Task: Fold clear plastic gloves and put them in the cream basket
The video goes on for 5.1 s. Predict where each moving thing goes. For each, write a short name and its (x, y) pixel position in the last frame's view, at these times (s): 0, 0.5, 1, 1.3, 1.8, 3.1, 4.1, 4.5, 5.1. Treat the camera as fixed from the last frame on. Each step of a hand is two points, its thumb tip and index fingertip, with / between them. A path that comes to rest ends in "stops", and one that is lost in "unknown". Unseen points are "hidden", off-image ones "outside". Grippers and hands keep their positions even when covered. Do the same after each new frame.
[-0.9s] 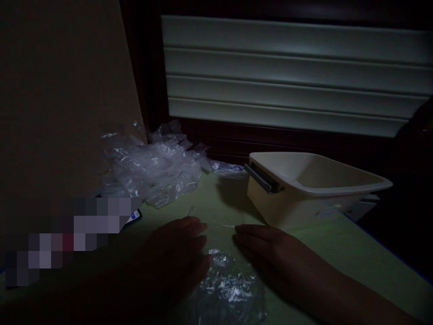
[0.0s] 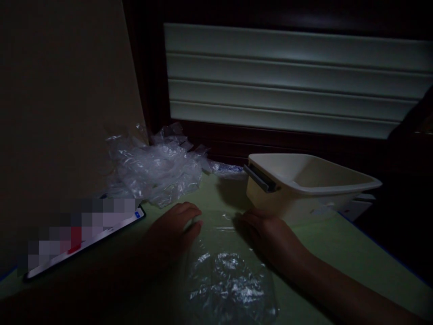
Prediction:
clear plastic glove: (228, 269) (226, 265) (227, 265) (225, 264) (230, 270) (227, 272) (229, 267) (228, 261) (228, 259)
left hand: (198, 222)/(203, 218) (197, 217)/(198, 217) (201, 219)/(200, 226) (202, 220)/(200, 222) (195, 224)/(200, 228) (190, 240)/(195, 245) (204, 230)/(204, 213) (200, 232)/(203, 223) (197, 234)/(199, 232)
right hand: (243, 224)/(240, 232) (256, 220)/(245, 217) (251, 225)/(248, 203) (252, 227)/(248, 210) (259, 230)/(247, 231) (254, 241)/(239, 242) (257, 229)/(254, 232) (252, 227)/(248, 216) (250, 237)/(245, 227)

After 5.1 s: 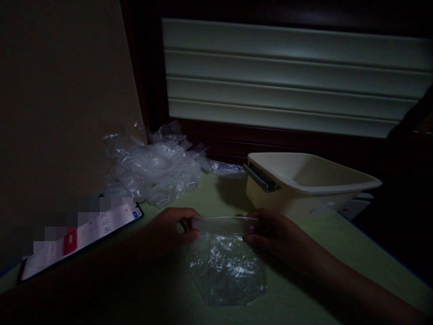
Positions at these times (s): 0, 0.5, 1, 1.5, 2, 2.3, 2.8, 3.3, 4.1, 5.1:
clear plastic glove: (227, 259) (229, 266) (223, 266) (218, 264) (227, 268) (227, 266) (226, 257) (227, 250) (227, 249) (222, 255)
left hand: (196, 233)/(198, 232) (197, 234)/(198, 243) (197, 240)/(194, 251) (192, 254)/(194, 265) (184, 249)/(189, 262) (191, 248)/(191, 262) (205, 254)/(214, 226) (202, 255)/(213, 225) (203, 245)/(206, 239) (206, 256)/(204, 263)
right hand: (250, 236)/(245, 227) (260, 240)/(250, 242) (246, 264)/(222, 239) (241, 310)/(219, 254) (249, 257)/(252, 275) (252, 251)/(249, 246) (252, 237)/(254, 245) (251, 255)/(240, 226) (250, 248)/(246, 248) (241, 272)/(226, 238)

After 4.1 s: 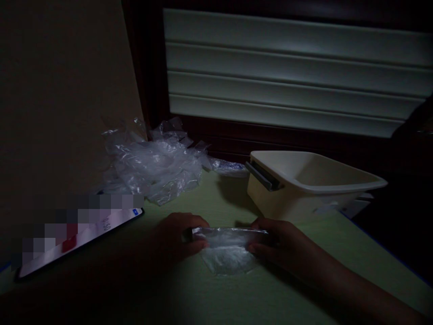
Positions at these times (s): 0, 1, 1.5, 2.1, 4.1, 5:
clear plastic glove: (228, 247) (223, 253) (217, 258) (221, 249) stops
left hand: (204, 243)/(207, 237) (207, 254)/(205, 261) (208, 264)/(205, 268) (201, 273)/(208, 268) (199, 278)/(211, 278) (204, 263)/(213, 274)
right hand: (252, 247)/(248, 247) (243, 271)/(228, 236) (234, 319)/(221, 260) (236, 267)/(230, 223) (244, 267)/(231, 269) (238, 274)/(234, 273)

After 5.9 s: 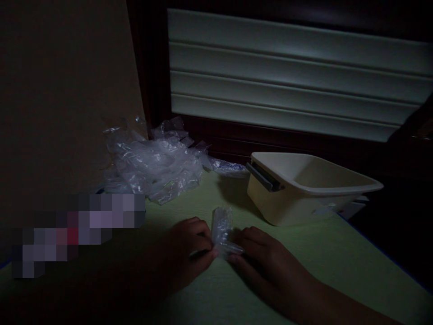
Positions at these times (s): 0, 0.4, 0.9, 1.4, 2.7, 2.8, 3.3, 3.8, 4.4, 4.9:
clear plastic glove: (223, 237) (224, 240) (221, 240) (223, 241) (221, 238) (221, 238) (223, 239) (220, 248) (211, 256) (212, 262)
left hand: (213, 250)/(211, 262) (212, 241)/(207, 255) (212, 249)/(214, 249) (217, 251)/(219, 256) (208, 259)/(225, 248) (206, 260)/(225, 247) (206, 243)/(216, 245) (206, 237)/(215, 226) (208, 246)/(204, 236) (212, 253)/(198, 249)
right hand: (233, 259)/(229, 263) (234, 256)/(232, 246) (232, 258)/(225, 257) (230, 270)/(225, 259) (233, 264)/(224, 264) (236, 261)/(228, 263) (228, 262)/(220, 249) (230, 252)/(221, 242) (225, 261)/(217, 261) (225, 257)/(212, 244)

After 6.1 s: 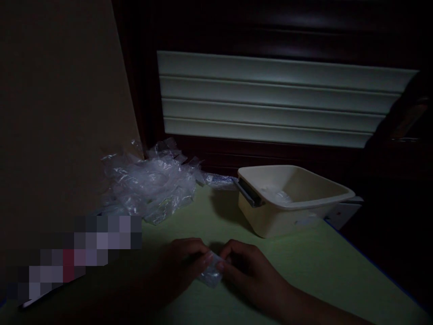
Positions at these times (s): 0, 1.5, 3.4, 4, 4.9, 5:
clear plastic glove: (211, 269) (279, 190) hidden hidden hidden hidden
left hand: (209, 255)/(205, 272) (230, 178)/(235, 184) (231, 187)/(229, 185) (171, 209)/(169, 202) (163, 197)/(161, 191) (167, 203)/(172, 200)
right hand: (217, 264)/(220, 271) (283, 180)/(282, 178) (258, 162)/(255, 169) (186, 204)/(175, 190) (171, 218)/(175, 213) (181, 208)/(182, 211)

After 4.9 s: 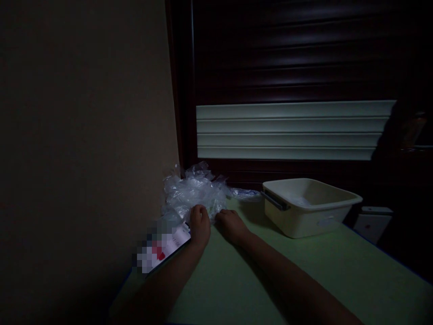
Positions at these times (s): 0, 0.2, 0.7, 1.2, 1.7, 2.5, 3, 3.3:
clear plastic glove: (214, 211) (218, 208) (231, 225) (230, 218) (232, 214) (239, 212) (226, 234) (226, 233)
left hand: (208, 205)/(204, 201) (212, 209)/(215, 207) (239, 222)/(235, 218) (229, 212)/(227, 219) (227, 216)/(217, 215) (225, 226)/(227, 204) (217, 210)/(219, 214) unknown
right hand: (214, 222)/(215, 219) (222, 214)/(222, 217) (233, 209)/(238, 213) (238, 204)/(240, 209) (244, 199)/(249, 205) (253, 197)/(254, 202) (248, 198)/(246, 201) (230, 226)/(229, 209)

